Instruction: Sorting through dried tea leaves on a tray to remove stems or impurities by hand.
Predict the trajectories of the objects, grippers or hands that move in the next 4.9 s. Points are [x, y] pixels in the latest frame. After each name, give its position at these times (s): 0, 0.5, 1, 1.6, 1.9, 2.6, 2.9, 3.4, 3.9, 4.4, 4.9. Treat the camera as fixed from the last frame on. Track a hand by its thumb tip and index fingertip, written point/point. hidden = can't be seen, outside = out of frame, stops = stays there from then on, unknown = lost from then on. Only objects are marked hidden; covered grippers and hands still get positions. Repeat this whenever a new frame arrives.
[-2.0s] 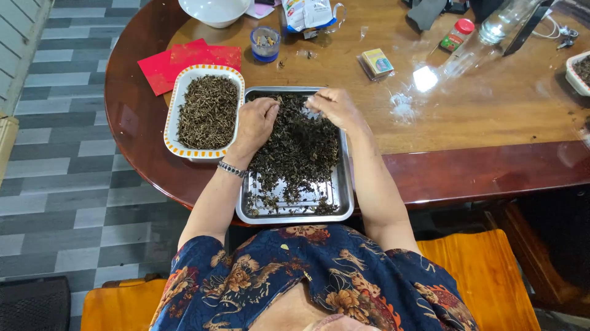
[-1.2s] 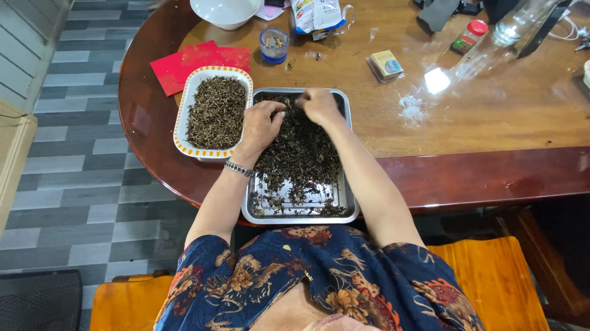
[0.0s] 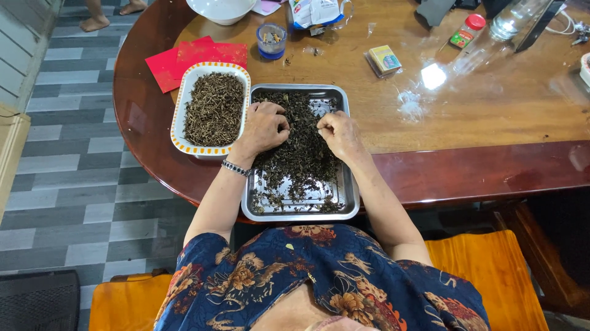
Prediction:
left hand: [289, 131]/[286, 129] [288, 116]/[286, 114] [288, 117]/[287, 114] [268, 103]/[275, 95] [259, 92]/[263, 89] [269, 94]/[271, 95] [273, 95]/[274, 93] [286, 109]/[287, 104] [291, 117]/[292, 112] [293, 141]/[295, 138] [287, 126]/[289, 120]
right hand: [320, 130]/[318, 126] [321, 131]/[321, 129] [314, 131]/[315, 128] [292, 127]/[291, 124] [276, 127]/[282, 122] [300, 140]/[299, 131] [294, 129]/[296, 127] [317, 124]/[316, 121] [305, 135]/[305, 132] [304, 162]/[307, 155] [324, 128]/[324, 129]

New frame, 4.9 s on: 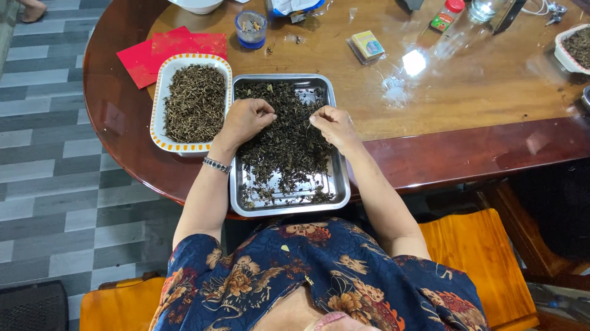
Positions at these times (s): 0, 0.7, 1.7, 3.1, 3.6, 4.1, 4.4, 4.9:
left hand: [274, 118]/[276, 112] [276, 118]/[278, 112] [275, 116]/[278, 111] [266, 99]/[268, 94] [268, 113]/[267, 109] [271, 121]/[272, 121] [269, 111]/[271, 108] [284, 127]/[286, 122]
right hand: [312, 118]/[312, 120] [302, 108]/[302, 105] [314, 131]/[311, 127] [269, 96]/[273, 98] [301, 102]/[302, 103] [297, 108]/[294, 109] [299, 127]/[300, 126] [304, 114]/[306, 116]

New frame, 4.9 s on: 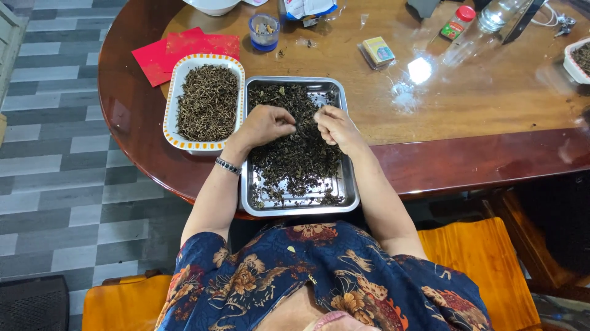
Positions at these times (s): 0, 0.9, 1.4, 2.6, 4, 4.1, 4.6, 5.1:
left hand: [295, 127]/[297, 123] [288, 127]/[291, 121] [281, 116]/[282, 116] [293, 163]/[300, 142] [283, 137]/[282, 136] [284, 136]/[284, 137] [279, 96]/[279, 105] [286, 123]/[287, 121]
right hand: [315, 115]/[317, 117] [309, 119]/[307, 117] [318, 110]/[318, 112] [304, 171]/[300, 167] [303, 138]/[303, 137] [304, 137]/[305, 136] [303, 134]/[302, 128] [297, 127]/[297, 122]

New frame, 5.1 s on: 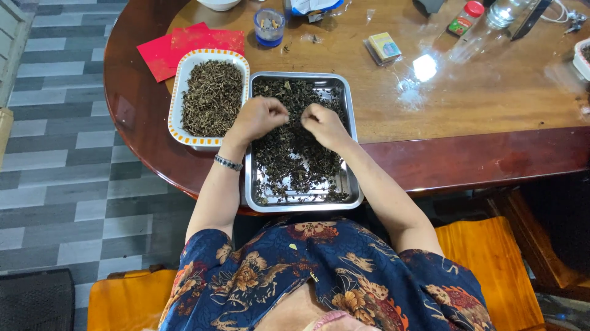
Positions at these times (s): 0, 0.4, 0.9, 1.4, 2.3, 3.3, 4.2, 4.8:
left hand: [289, 119]/[290, 117] [279, 129]/[281, 130] [288, 103]/[285, 105] [279, 104]/[280, 97] [287, 136]/[288, 137] [288, 104]/[283, 100] [279, 95]/[286, 97] [290, 114]/[291, 108]
right hand: [300, 123]/[300, 118] [323, 118]/[320, 113] [322, 160]/[324, 155] [313, 127]/[313, 127] [329, 118]/[333, 113] [329, 124]/[333, 119] [318, 137]/[314, 135] [314, 122]/[310, 119]

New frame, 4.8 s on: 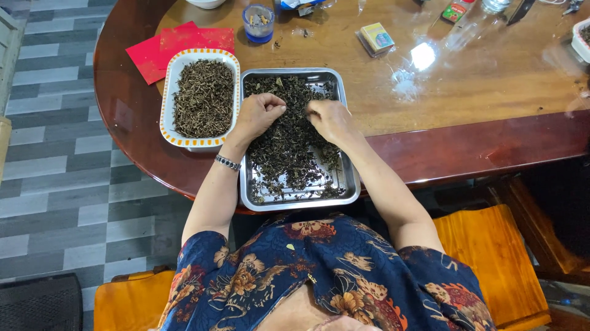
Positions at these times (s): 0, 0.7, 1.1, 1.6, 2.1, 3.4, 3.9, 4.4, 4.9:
left hand: [284, 111]/[285, 105] [290, 129]/[294, 118] [284, 125]/[286, 122] [285, 127]/[285, 125] [285, 128]/[288, 124] [285, 120]/[286, 115] [259, 107]/[258, 104] [268, 119]/[269, 119] [273, 101]/[276, 97]
right hand: [310, 118]/[305, 115] [316, 106]/[317, 111] [316, 123]/[318, 120] [326, 111]/[328, 107] [312, 126]/[310, 121] [301, 120]/[299, 116] [304, 115]/[304, 111] [314, 108]/[312, 109] [306, 123]/[304, 117]

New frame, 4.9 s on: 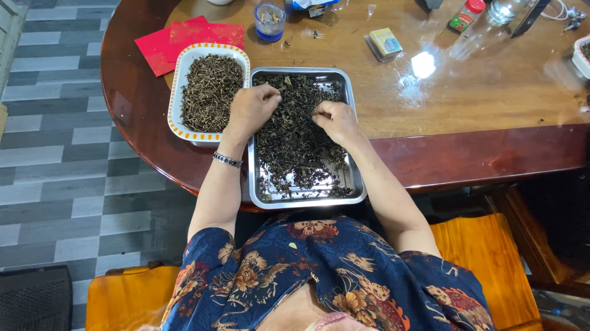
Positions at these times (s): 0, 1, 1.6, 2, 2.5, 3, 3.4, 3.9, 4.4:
left hand: [281, 99]/[284, 96] [290, 127]/[289, 124] [288, 117]/[292, 109] [287, 99]/[287, 95] [283, 100]/[283, 94] [281, 103]/[282, 98] [284, 112]/[288, 103] [290, 106]/[292, 95] [279, 105]/[272, 105]
right hand: [312, 123]/[311, 117] [310, 92]/[310, 94] [313, 107]/[307, 104] [286, 124]/[285, 123] [285, 121]/[284, 116] [281, 130]/[281, 127] [299, 100]/[299, 100] [301, 94]/[304, 105] [304, 102]/[304, 98]

